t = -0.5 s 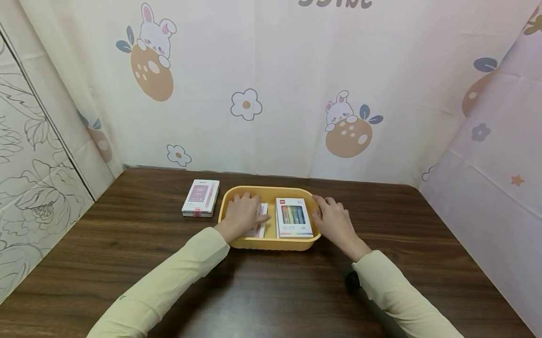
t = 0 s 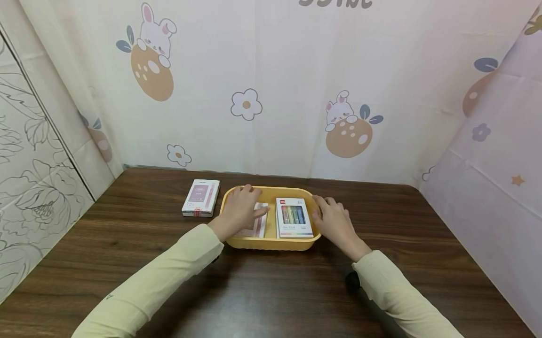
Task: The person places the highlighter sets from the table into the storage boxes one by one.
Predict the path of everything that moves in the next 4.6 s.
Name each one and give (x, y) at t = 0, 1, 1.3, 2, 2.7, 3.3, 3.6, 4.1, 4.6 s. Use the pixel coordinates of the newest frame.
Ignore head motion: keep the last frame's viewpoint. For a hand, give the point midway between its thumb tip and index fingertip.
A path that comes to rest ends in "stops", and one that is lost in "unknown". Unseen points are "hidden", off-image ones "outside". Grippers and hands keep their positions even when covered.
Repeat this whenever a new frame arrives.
left hand: (273, 202) (245, 187) (234, 183) (223, 192) stops

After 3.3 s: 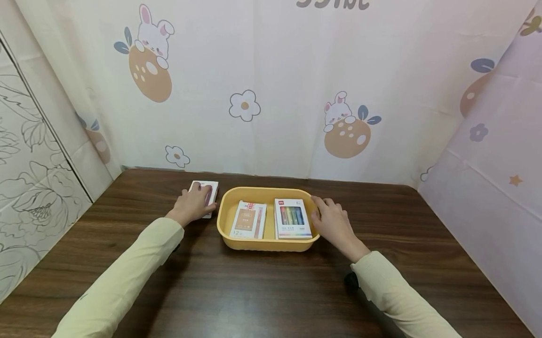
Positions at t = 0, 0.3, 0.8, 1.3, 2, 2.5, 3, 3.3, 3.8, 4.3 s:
white and pink highlighter box: (200, 199) (200, 199) (199, 199) (199, 198) (199, 191) (205, 186) (217, 187) (228, 190) (243, 196) (249, 202)
left hand: (219, 197) (219, 197) (219, 198) (219, 196) (219, 189) (225, 184) (239, 187) (249, 192) (264, 201) (269, 208)

